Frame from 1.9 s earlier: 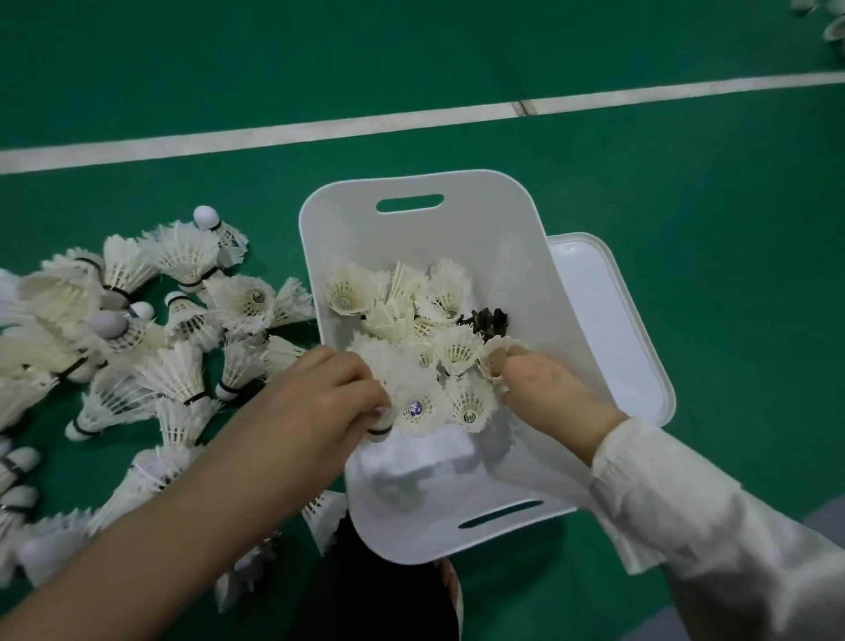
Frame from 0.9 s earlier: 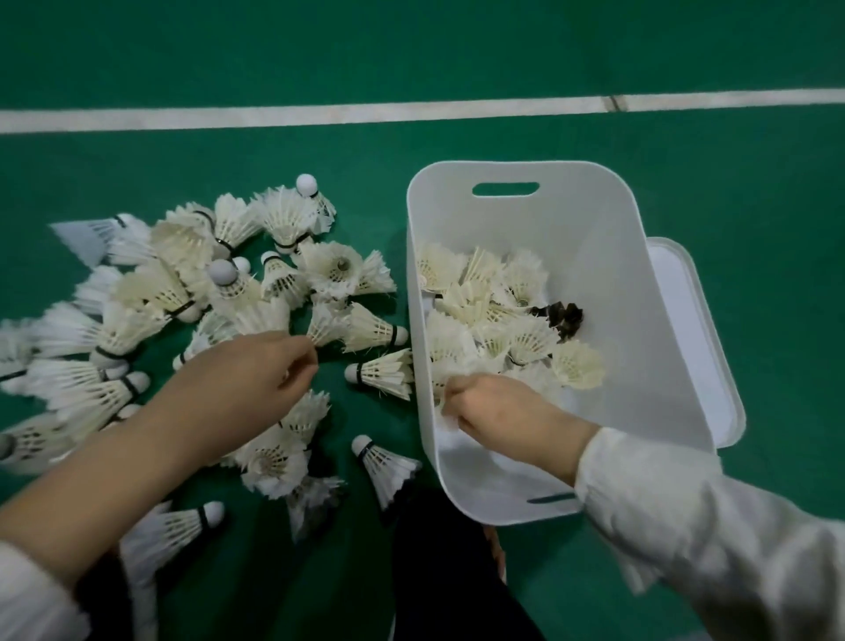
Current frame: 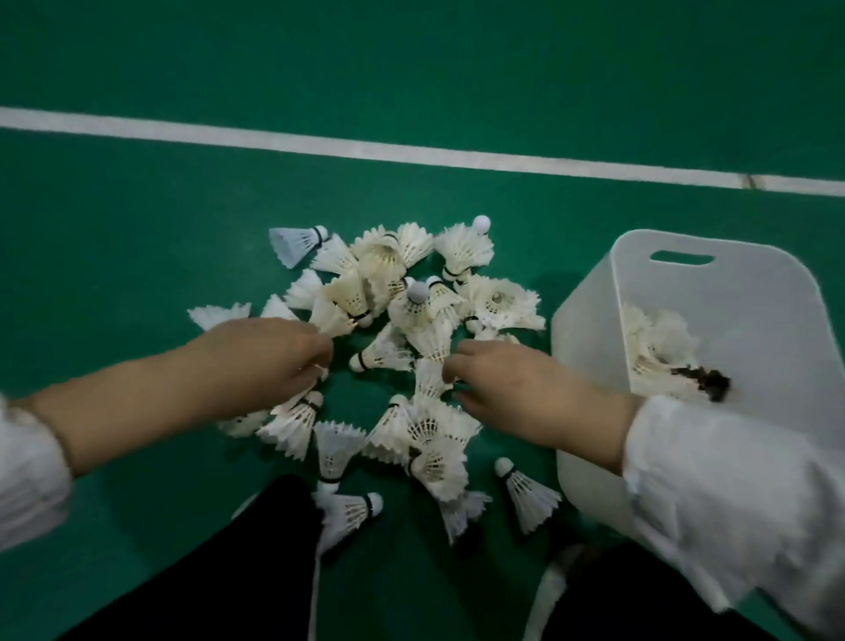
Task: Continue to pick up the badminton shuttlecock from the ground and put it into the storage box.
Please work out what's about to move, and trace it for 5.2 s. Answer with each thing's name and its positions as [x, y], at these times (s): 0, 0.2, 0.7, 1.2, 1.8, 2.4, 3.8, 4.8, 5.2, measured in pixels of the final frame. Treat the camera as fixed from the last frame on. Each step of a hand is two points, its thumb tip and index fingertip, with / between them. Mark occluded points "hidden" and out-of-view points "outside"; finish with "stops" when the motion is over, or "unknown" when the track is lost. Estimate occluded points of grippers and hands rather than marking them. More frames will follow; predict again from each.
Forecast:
cream feather shuttlecock: [293, 426] [293, 426] [293, 421] [301, 401] [299, 449] [285, 456] [644, 443] [767, 400] [780, 381]
white feather shuttlecock: [337, 452] [337, 452] [337, 452] [341, 397] [327, 388] [334, 373] [754, 388] [743, 450] [655, 488]
cream feather shuttlecock: [389, 430] [389, 430] [376, 419] [386, 376] [387, 355] [382, 342] [612, 495] [652, 490] [652, 490]
left hand: [331, 361]/[333, 360] [292, 389]/[291, 380] [261, 451]/[274, 428] [272, 398]/[298, 390] [316, 397]/[305, 404] [332, 374]/[320, 385] [736, 393]/[714, 384] [819, 347]/[746, 344] [755, 391]/[721, 383]
right hand: [452, 384]/[445, 370] [385, 439]/[393, 414] [357, 386]/[362, 381] [406, 383]/[397, 377] [386, 355]/[389, 356] [381, 359]/[382, 358] [634, 510]/[610, 508] [754, 475]/[731, 463] [676, 487]/[638, 481]

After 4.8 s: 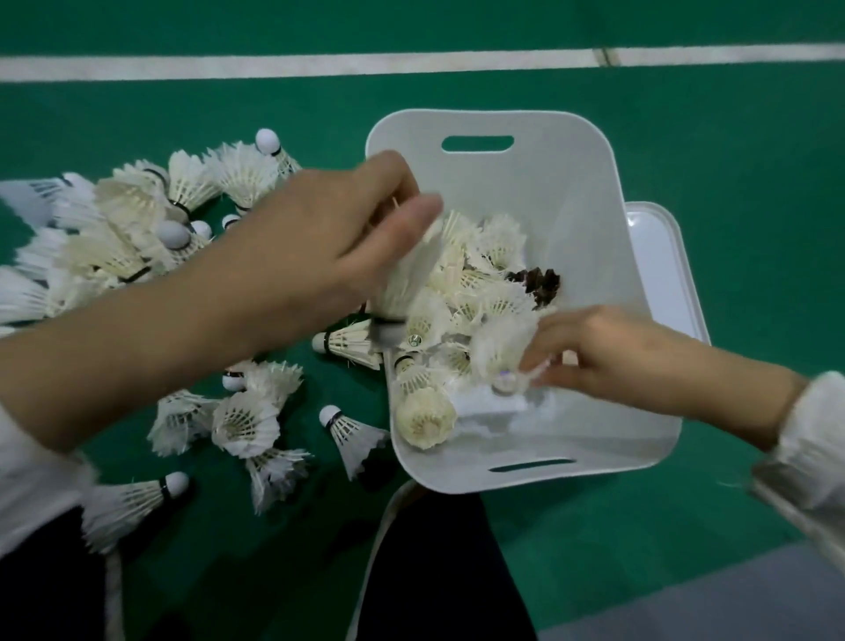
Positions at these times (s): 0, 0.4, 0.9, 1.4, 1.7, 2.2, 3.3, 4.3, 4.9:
cream feather shuttlecock: [403, 284] [487, 261] [514, 280] [562, 382] [536, 413] [522, 406] stops
white feather shuttlecock: [504, 350] [465, 407] [479, 409] stops
white feather shuttlecock: hidden hidden hidden hidden hidden hidden [179, 351] outside [6, 365]
cream feather shuttlecock: hidden hidden hidden hidden hidden hidden hidden outside [95, 449]
left hand: [457, 201]/[427, 219] [470, 279]/[456, 278] [501, 304]/[492, 302] [481, 304]/[474, 308] [471, 328]/[465, 332] [467, 316]/[462, 320] outside outside outside
right hand: [525, 375]/[510, 366] [491, 400]/[461, 401] [544, 336]/[537, 278] [578, 392]/[561, 384] [564, 394]/[551, 398] [546, 361]/[527, 345] [186, 332]/[195, 308] outside/[22, 346] [36, 362]/[52, 360]

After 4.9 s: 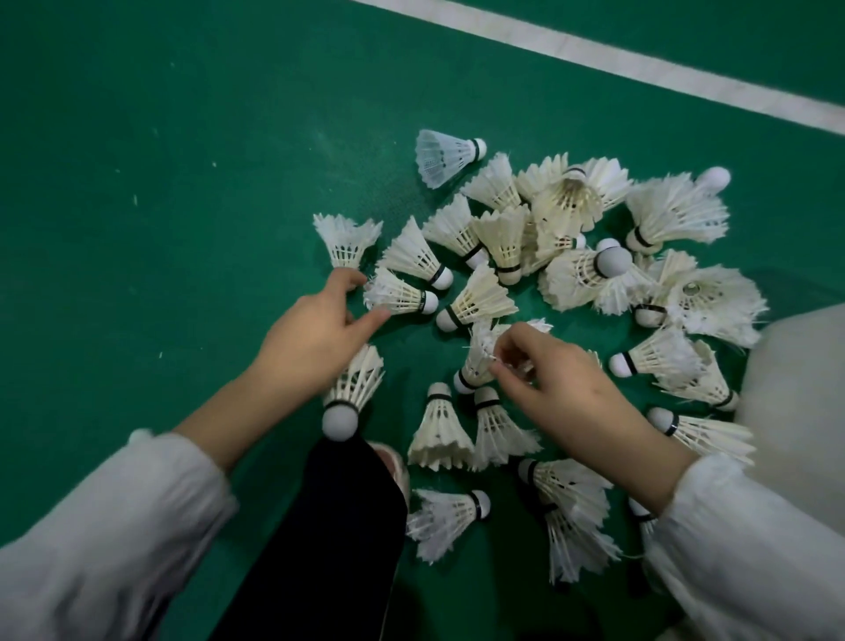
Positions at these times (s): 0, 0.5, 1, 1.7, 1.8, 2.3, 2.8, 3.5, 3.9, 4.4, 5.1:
cream feather shuttlecock: [351, 393] [349, 414] [369, 399] outside outside outside outside outside outside outside outside
frayed white feather shuttlecock: [397, 293] [392, 309] [477, 290] outside outside outside outside outside outside outside outside
white feather shuttlecock: [478, 357] [489, 352] [550, 316] outside outside outside outside outside outside outside hidden
left hand: [394, 302]/[372, 281] [391, 323]/[383, 313] [467, 302]/[455, 300] outside outside outside outside outside outside outside outside
right hand: [486, 357]/[497, 361] [486, 359]/[496, 356] [555, 309]/[554, 306] outside outside outside outside outside outside outside outside

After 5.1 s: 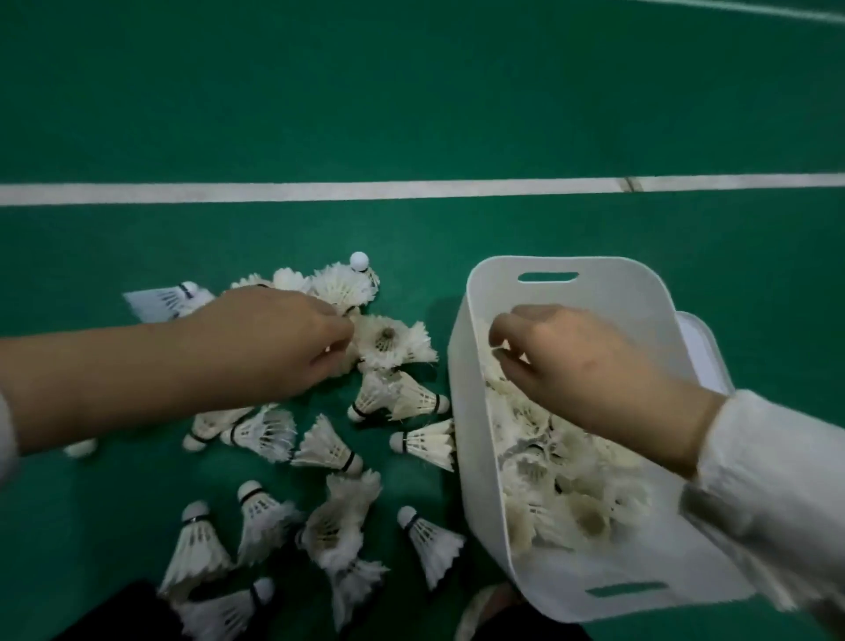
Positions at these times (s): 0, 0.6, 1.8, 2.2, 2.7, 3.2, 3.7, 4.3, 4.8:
cream feather shuttlecock: hidden [196, 409] [101, 507] [46, 450] [450, 389] [473, 438] [470, 438] [509, 381] [523, 322]
white feather shuttlecock: hidden [116, 396] [111, 410] [114, 312] [597, 315] [582, 354] [575, 356] [521, 354] [513, 382]
white feather shuttlecock: [261, 432] [211, 426] [197, 405] [214, 300] [657, 347] [557, 356] [562, 345] stops
left hand: [359, 351]/[347, 351] [178, 430]/[188, 401] [114, 422]/[126, 433] [128, 332]/[150, 325] [576, 282]/[555, 291] [546, 354]/[540, 354] [538, 358]/[532, 359] [536, 325]/[525, 325] [505, 341]/[506, 337]
right hand: [493, 344]/[495, 340] [222, 441]/[249, 435] [207, 413]/[222, 413] [235, 303]/[244, 304] [667, 347]/[656, 350] [566, 366]/[558, 369] [571, 371]/[569, 322] [500, 365]/[502, 381] [516, 378]/[512, 338]

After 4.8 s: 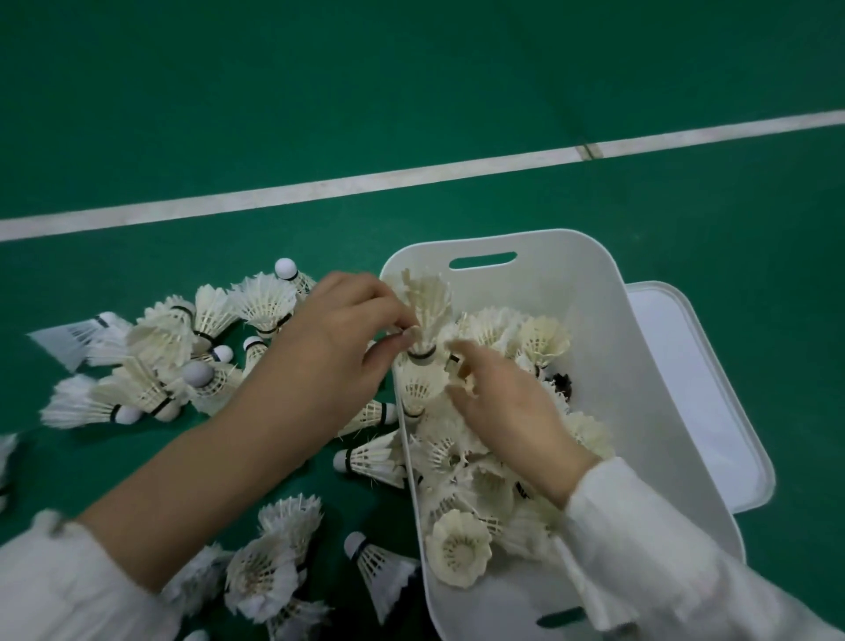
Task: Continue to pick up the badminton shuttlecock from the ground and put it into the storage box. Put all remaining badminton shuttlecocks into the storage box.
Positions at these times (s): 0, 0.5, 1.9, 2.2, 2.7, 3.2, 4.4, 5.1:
cream feather shuttlecock: [425, 315] [466, 324] hidden hidden hidden hidden hidden hidden
cream feather shuttlecock: [262, 456] [262, 456] [235, 462] [161, 453] [122, 444] [122, 444] [204, 136] [492, 407]
white feather shuttlecock: outside outside outside outside outside outside outside [445, 353]
cream feather shuttlecock: [115, 607] [115, 607] [115, 607] [115, 607] [115, 607] [109, 608] [115, 283] [447, 435]
left hand: [406, 338]/[409, 333] [422, 322]/[421, 325] [2, 486]/[12, 488] outside outside outside/[64, 593] [32, 200]/[45, 230] [453, 396]/[438, 400]
right hand: [447, 378]/[442, 332] [471, 343]/[467, 342] [222, 466]/[203, 455] [135, 461]/[145, 460] [90, 462]/[109, 460] [104, 461]/[112, 460] [189, 155]/[218, 167] [496, 433]/[493, 430]

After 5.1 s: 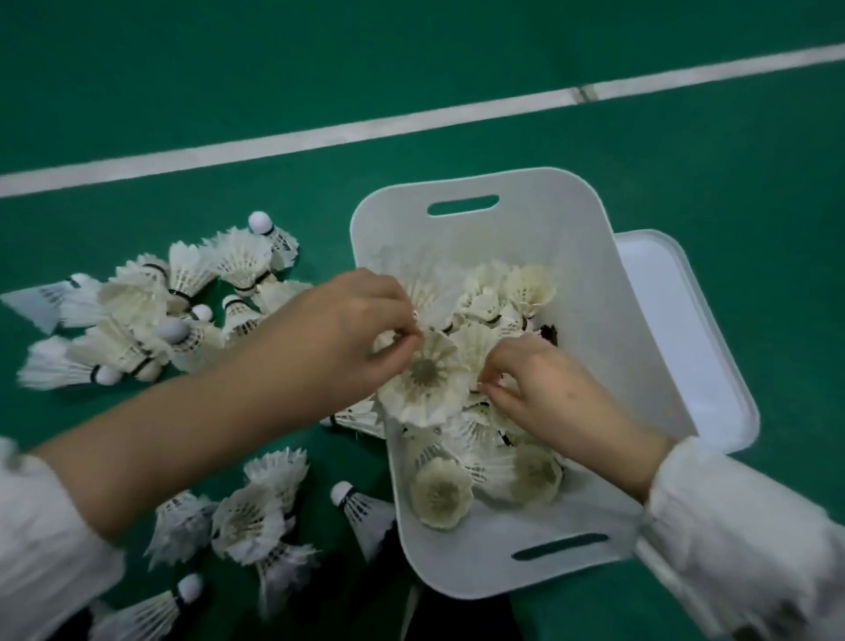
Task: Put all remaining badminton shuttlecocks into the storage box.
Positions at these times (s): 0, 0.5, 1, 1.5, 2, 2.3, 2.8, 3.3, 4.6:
cream feather shuttlecock: [475, 354] [499, 354] hidden hidden hidden hidden hidden hidden hidden
white feather shuttlecock: [412, 284] [439, 281] [422, 262] [409, 275] [466, 328] [545, 314] [527, 338] hidden hidden
cream feather shuttlecock: [424, 377] [445, 359] [481, 352] [421, 379] [420, 385] [419, 389] [419, 389] [419, 389] hidden
frayed white feather shuttlecock: [180, 526] [180, 526] [180, 526] [180, 526] [180, 526] [180, 526] [180, 526] [180, 526] [90, 443]
white feather shuttlecock: [247, 523] [247, 523] [247, 523] [247, 523] [247, 523] [247, 523] [247, 523] [247, 523] [138, 393]
left hand: [426, 334]/[414, 342] [441, 320]/[431, 325] [413, 280]/[429, 247] [389, 296]/[397, 299] [447, 365]/[459, 358] [429, 329]/[426, 331] [399, 321]/[398, 325] [306, 359]/[337, 328] [58, 421]/[44, 416]
right hand: [479, 379]/[477, 377] [490, 389]/[496, 310] [487, 376]/[479, 365] [424, 398]/[427, 383] [471, 358]/[468, 353] [555, 330]/[557, 329] [539, 360]/[542, 359] [337, 286]/[356, 270] [154, 410]/[167, 410]

